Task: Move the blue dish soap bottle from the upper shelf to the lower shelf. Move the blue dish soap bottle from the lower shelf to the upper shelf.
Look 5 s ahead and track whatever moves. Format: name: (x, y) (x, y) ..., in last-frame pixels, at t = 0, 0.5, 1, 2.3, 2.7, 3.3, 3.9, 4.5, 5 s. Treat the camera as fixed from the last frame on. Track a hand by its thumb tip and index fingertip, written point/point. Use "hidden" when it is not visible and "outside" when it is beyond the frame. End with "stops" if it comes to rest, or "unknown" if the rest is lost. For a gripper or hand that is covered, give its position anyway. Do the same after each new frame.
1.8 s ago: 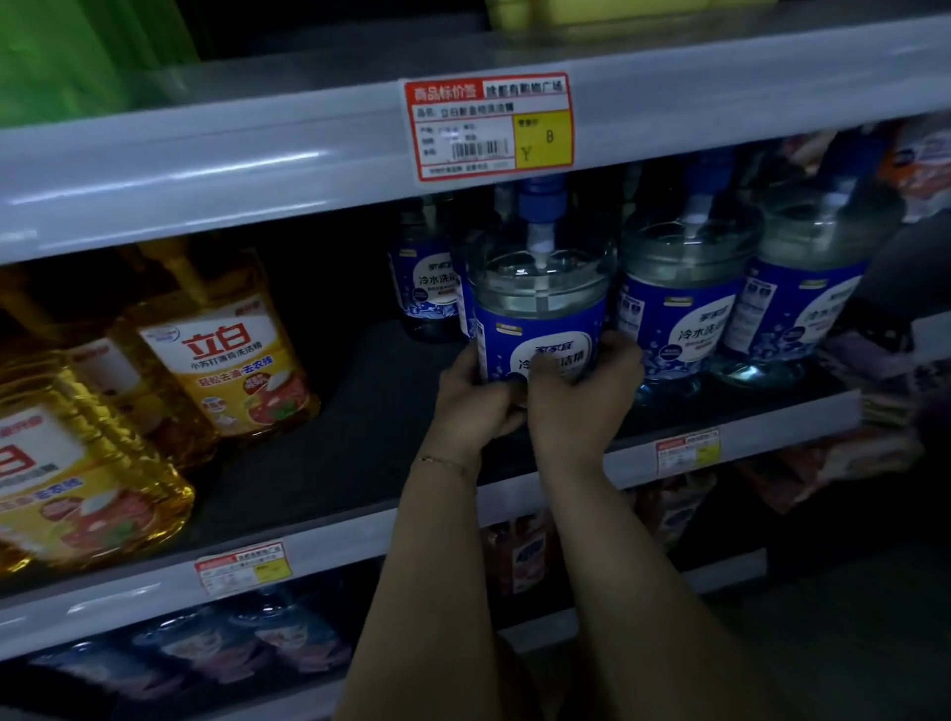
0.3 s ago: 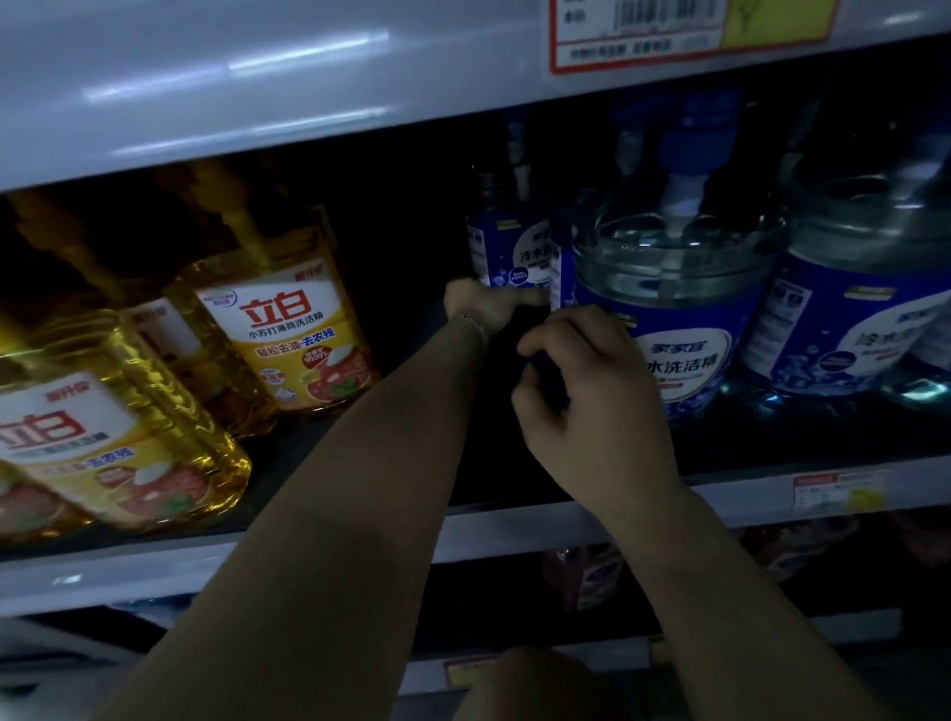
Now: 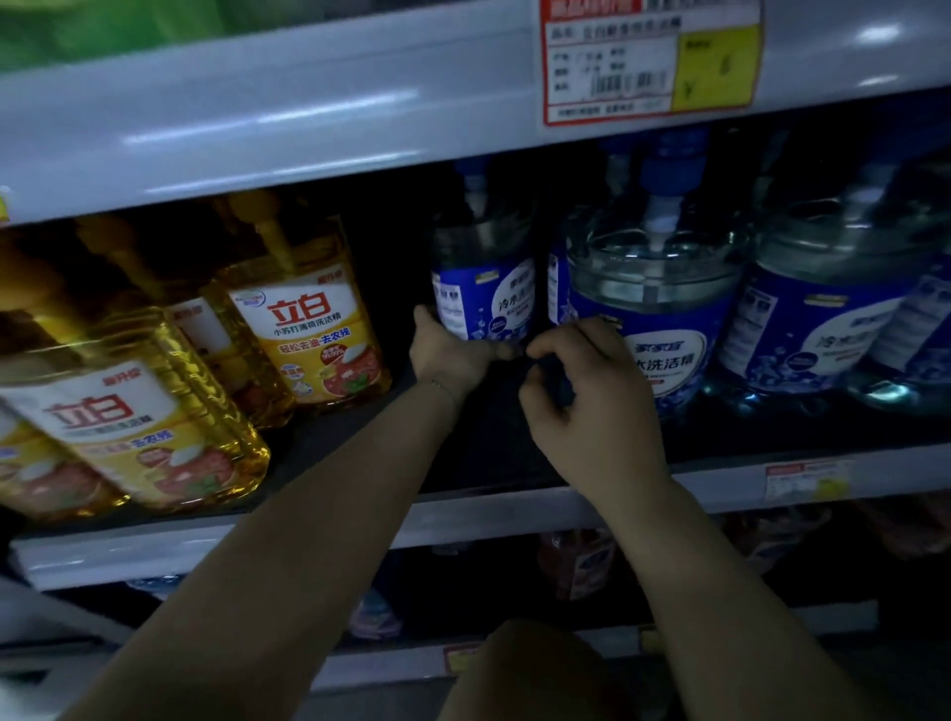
clear dish soap pump bottle with blue label: (654, 312) (652, 309) (628, 301) (575, 267) stops
clear dish soap pump bottle with blue label: (484, 282) (475, 350) (474, 351) (569, 317) (653, 307) (664, 309) stops
left hand: (515, 345)/(450, 310) (501, 458)/(475, 379) (502, 463)/(472, 381) (586, 437)/(530, 356) (630, 398)/(598, 336) (545, 294)/(507, 288) (538, 289)/(500, 270) (546, 288)/(516, 286) (558, 285)/(528, 284)
right hand: (535, 372)/(536, 358) (569, 376)/(663, 345) (568, 353)/(706, 282) (615, 363)/(628, 370) (624, 382)/(627, 376) (543, 400)/(538, 392) (536, 390)/(530, 390) (584, 376)/(572, 370) (585, 357)/(572, 349)

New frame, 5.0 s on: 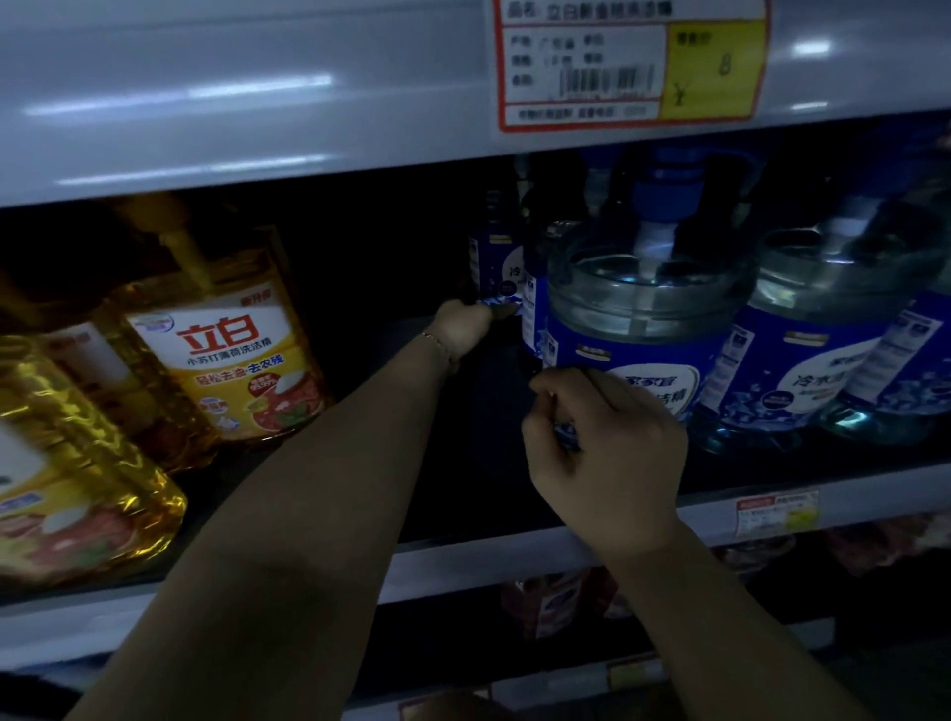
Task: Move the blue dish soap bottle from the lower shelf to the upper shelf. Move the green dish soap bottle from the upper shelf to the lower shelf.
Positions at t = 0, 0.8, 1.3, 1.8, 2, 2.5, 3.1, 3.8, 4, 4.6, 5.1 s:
clear dish soap pump bottle with blue label: (538, 290) (538, 290) hidden hidden hidden (523, 292) (518, 293) hidden hidden hidden hidden
clear dish soap pump bottle with blue label: (639, 330) (639, 345) (651, 355) (638, 357) (639, 358) (627, 360) (626, 350) (598, 394) stops
left hand: (519, 304)/(488, 301) (555, 318)/(541, 322) (558, 302)/(553, 286) (532, 317)/(533, 301) (550, 301)/(548, 284) (528, 325)/(519, 284) (536, 356)/(513, 303) (26, 185)/(140, 136) unknown
right hand: (551, 391)/(537, 381) (598, 404)/(714, 335) (563, 423)/(719, 328) (545, 425)/(715, 340) (544, 425)/(715, 339) (533, 423)/(707, 335) (538, 422)/(720, 335) unknown

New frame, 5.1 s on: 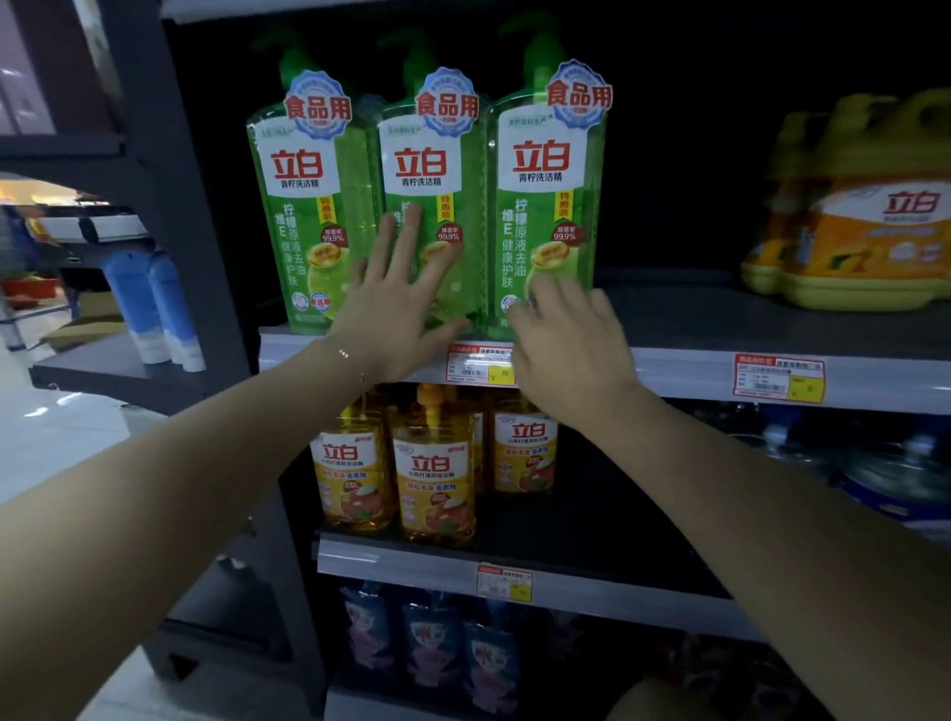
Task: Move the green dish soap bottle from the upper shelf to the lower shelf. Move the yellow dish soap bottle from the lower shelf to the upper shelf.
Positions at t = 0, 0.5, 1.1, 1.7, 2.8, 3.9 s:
yellow dish soap pump bottle: (434, 476) (435, 477) (432, 469) (425, 456) stops
left hand: (468, 320)/(455, 236) (422, 492)/(381, 417) (423, 477)/(373, 406) (417, 480)/(378, 409) (508, 494)/(493, 459) (361, 480)/(320, 458)
right hand: (541, 351)/(534, 317) (444, 497)/(464, 409) (435, 504)/(460, 408) (426, 499)/(453, 408) (518, 476)/(530, 452) (389, 533)/(359, 474)

